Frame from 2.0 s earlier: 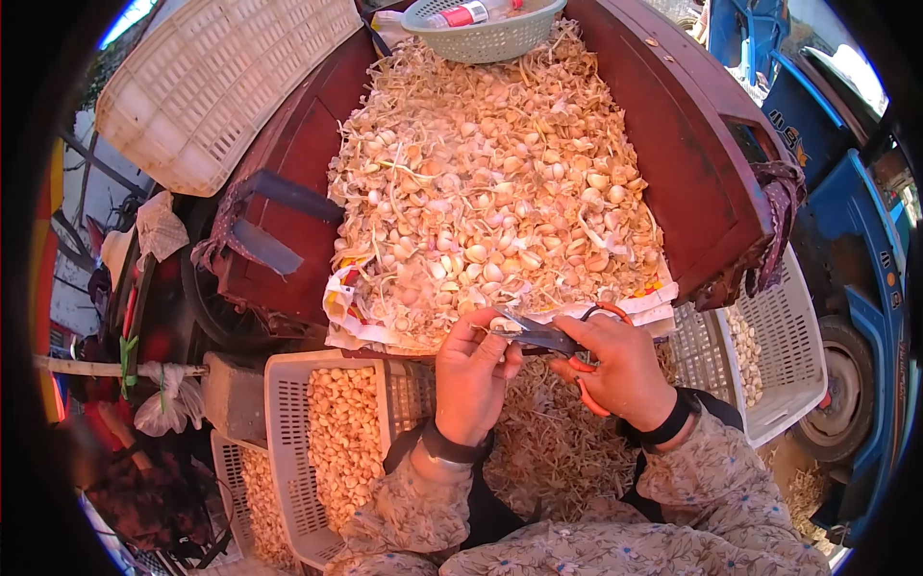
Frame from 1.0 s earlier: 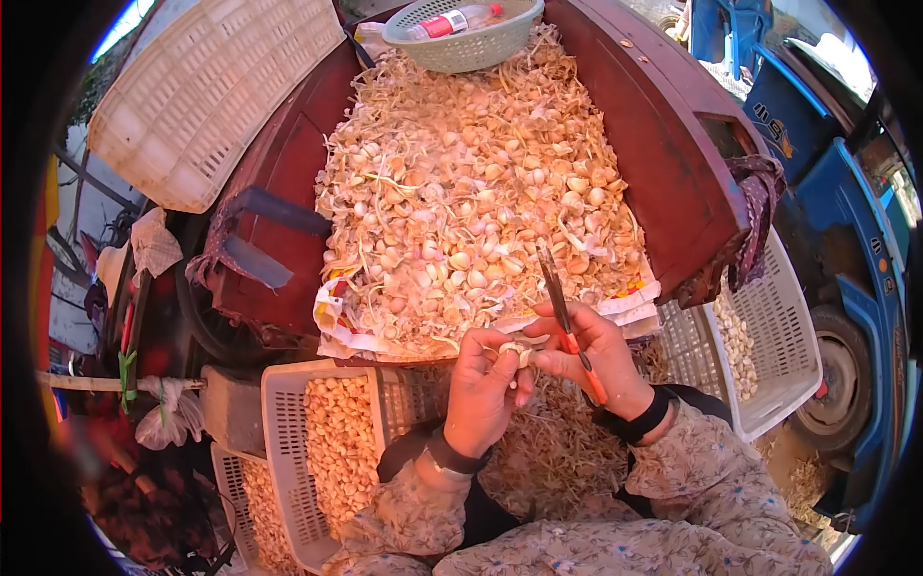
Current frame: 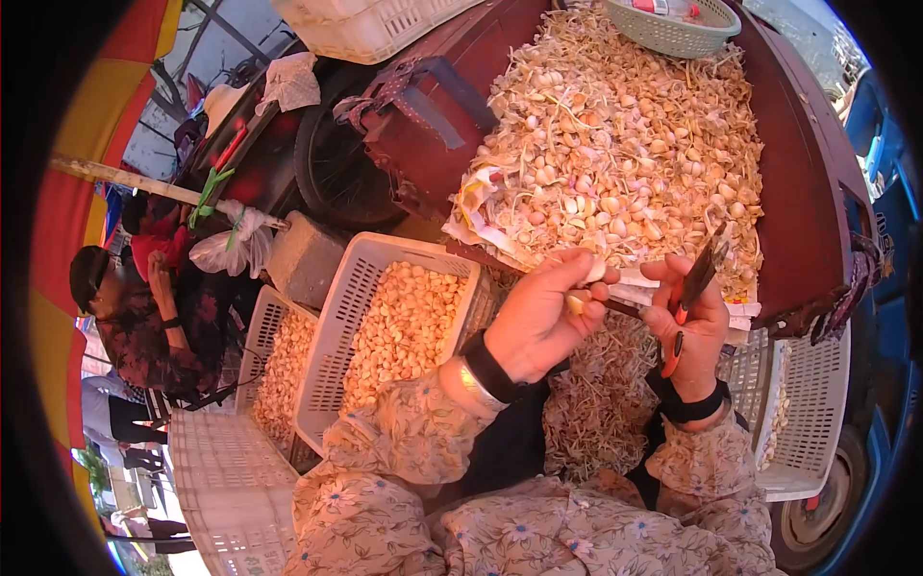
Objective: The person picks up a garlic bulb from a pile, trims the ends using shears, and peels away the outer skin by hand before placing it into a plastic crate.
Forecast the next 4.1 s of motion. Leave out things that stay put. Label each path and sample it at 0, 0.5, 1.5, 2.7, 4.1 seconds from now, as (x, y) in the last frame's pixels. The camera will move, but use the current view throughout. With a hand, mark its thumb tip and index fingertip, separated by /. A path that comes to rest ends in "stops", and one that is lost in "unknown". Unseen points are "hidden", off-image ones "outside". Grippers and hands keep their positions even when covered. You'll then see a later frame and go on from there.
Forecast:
orange-handled shears: (688, 300) (727, 283) (717, 276) (732, 257) (716, 253)
left hand: (580, 257)/(586, 259) (481, 239)/(484, 229) (575, 273)/(585, 261) (559, 216)/(561, 205) (586, 185)/(586, 172)
right hand: (642, 311)/(670, 258) (702, 274)/(716, 247) (693, 268)/(701, 252) (709, 253)/(715, 244) (694, 249)/(697, 240)

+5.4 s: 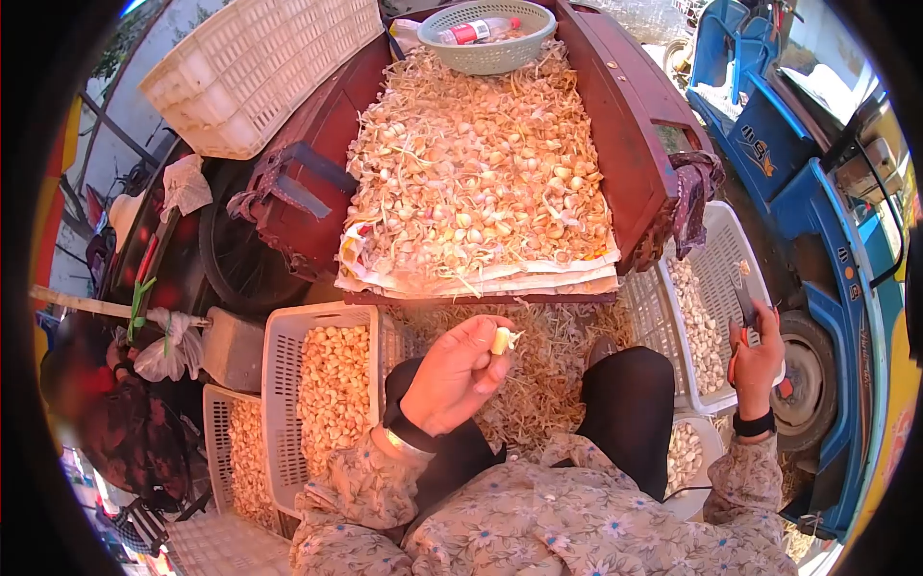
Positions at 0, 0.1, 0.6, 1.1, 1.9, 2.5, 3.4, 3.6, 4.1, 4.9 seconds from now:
orange-handled shears: (747, 323) (742, 330) (612, 389) (550, 282) (544, 272) (545, 278) (543, 315) (543, 315) (540, 314) (530, 327)
garlic bulb: (503, 340) (493, 349) (300, 352) hidden hidden hidden hidden hidden hidden hidden
garlic bulb: hidden hidden hidden hidden (466, 217) (464, 220) (495, 276) (495, 277) (491, 277) (483, 289)
left hand: (488, 322)/(509, 328) (476, 332)/(496, 339) (304, 360)/(307, 355) (457, 236)/(455, 227) (461, 210)/(457, 207) (472, 205)/(473, 201) (487, 273)/(490, 261) (491, 276)/(491, 265) (486, 277)/(486, 266) (477, 285)/(477, 277)
right hand: (731, 325)/(747, 302) (721, 339)/(740, 314) (586, 399)/(600, 361) (529, 289)/(538, 272) (530, 281)/(537, 276) (532, 289)/(538, 278) (525, 327)/(523, 299) (527, 328)/(530, 297) (528, 329)/(532, 297) (520, 336)/(523, 326)

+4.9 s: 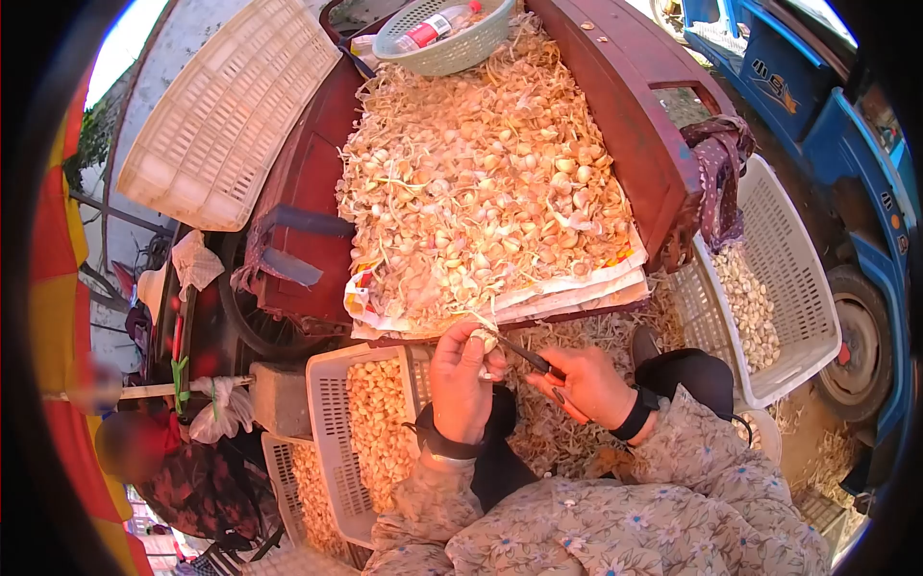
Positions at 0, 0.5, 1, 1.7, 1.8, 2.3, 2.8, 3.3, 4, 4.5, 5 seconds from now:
orange-handled shears: (545, 369) (557, 324) (512, 346) (527, 332) (520, 340) (528, 328) (535, 325) (534, 327) (529, 327) stops
garlic bulb: (483, 340) (360, 437) hidden hidden hidden hidden hidden hidden hidden hidden hidden
left hand: (475, 338)/(476, 326) (355, 426)/(350, 427) (415, 335)/(404, 313) (410, 330)/(411, 321) (414, 340)/(416, 330) (431, 303)/(424, 290) (433, 305)/(430, 296) (408, 312)/(404, 296) (415, 293)/(414, 280) (427, 282)/(428, 273) (406, 271)/(408, 275)
right hand: (534, 382)/(538, 368) (537, 329)/(536, 326) (500, 350)/(512, 365) (514, 336)/(524, 348) (504, 342)/(516, 352) (514, 333)/(521, 340) (521, 331)/(525, 338) (518, 333)/(522, 335) (513, 337)/(518, 338) stops

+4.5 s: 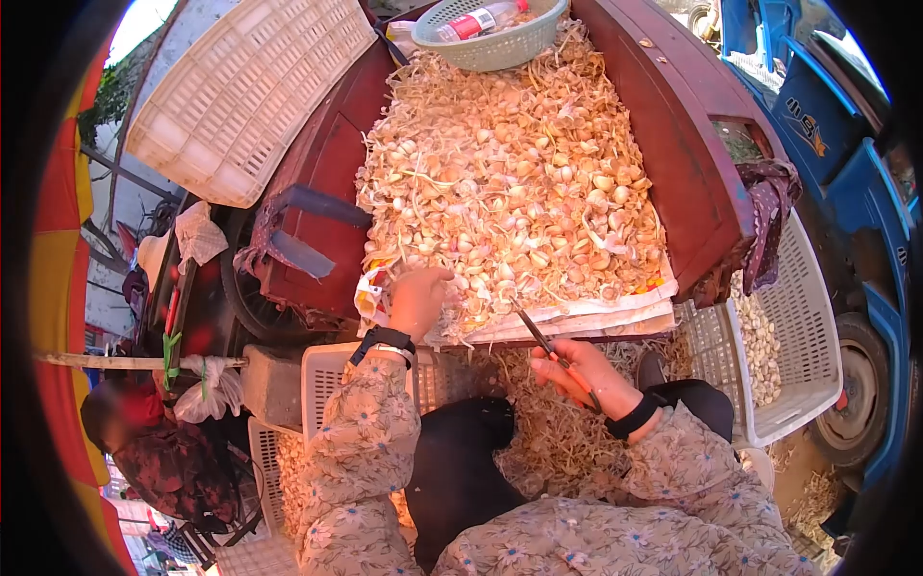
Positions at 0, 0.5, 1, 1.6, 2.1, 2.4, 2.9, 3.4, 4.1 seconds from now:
left hand: (446, 288)/(448, 278) (426, 274)/(428, 278) (408, 327)/(402, 318) (429, 285)/(431, 281) (432, 319)/(436, 311) (431, 299)/(431, 294) (449, 297)/(447, 284) (437, 271)/(423, 245) (449, 260)/(444, 249)

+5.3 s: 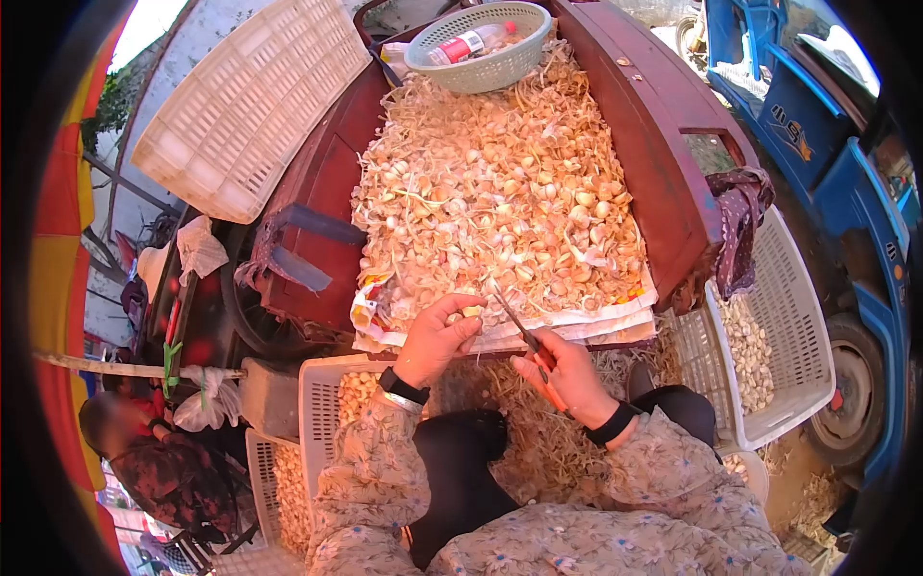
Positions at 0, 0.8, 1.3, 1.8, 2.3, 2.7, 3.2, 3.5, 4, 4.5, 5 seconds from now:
orange-handled shears: (535, 346) (575, 335) (565, 339) (566, 336) (553, 339) (555, 340) (531, 362) (554, 355) (551, 357) (550, 358) (548, 351)
garlic bulb: (470, 312) (372, 402) hidden hidden hidden hidden hidden hidden hidden hidden hidden
garlic piece with loose skin: hidden hidden hidden hidden hidden (433, 329) (510, 395) (480, 402) hidden hidden hidden
left hand: (476, 318)/(481, 304) (387, 411)/(382, 401) (464, 339)/(462, 318) (431, 320)/(430, 309) (472, 320)/(474, 305) (441, 331)/(445, 328) (519, 399)/(519, 392) (478, 394)/(481, 392) (432, 348)/(434, 340) (451, 348)/(447, 342) (476, 310)/(473, 303)
right hand: (516, 366)/(525, 345) (549, 343)/(552, 329) (539, 342)/(547, 329) (541, 342)/(547, 333) (530, 346)/(536, 335) (531, 348)/(538, 338) (512, 388)/(511, 359) (533, 383)/(530, 356) (528, 373)/(536, 359) (526, 370)/(536, 356) (526, 364)/(537, 352)

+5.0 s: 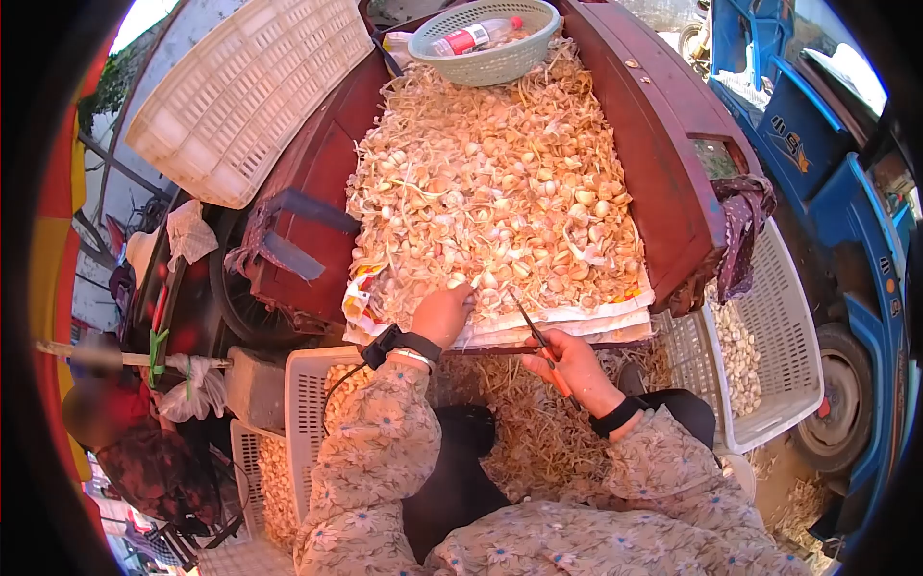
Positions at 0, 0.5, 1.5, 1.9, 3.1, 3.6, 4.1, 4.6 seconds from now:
orange-handled shears: (544, 348) (555, 353) (548, 352) (538, 352) (541, 375) (512, 400) (483, 419) (492, 418)
garlic bulb: (470, 289) (335, 398) hidden hidden hidden hidden hidden hidden
garlic bulb: hidden hidden (457, 280) (432, 280) (459, 373) (404, 410) (436, 418) (440, 410)
left hand: (471, 304)/(468, 297) (341, 403)/(343, 394) (466, 288)/(459, 269) (455, 281)/(448, 280) (442, 374)/(457, 355) (390, 391)/(416, 378) (412, 396)/(443, 388) (423, 403)/(432, 405)
right hand: (522, 361)/(532, 349) (529, 367)/(540, 357) (524, 359)/(535, 347) (517, 361)/(527, 348) (513, 384)/(510, 357) (493, 418)/(491, 384) (495, 431)/(484, 397) (493, 436)/(487, 404)

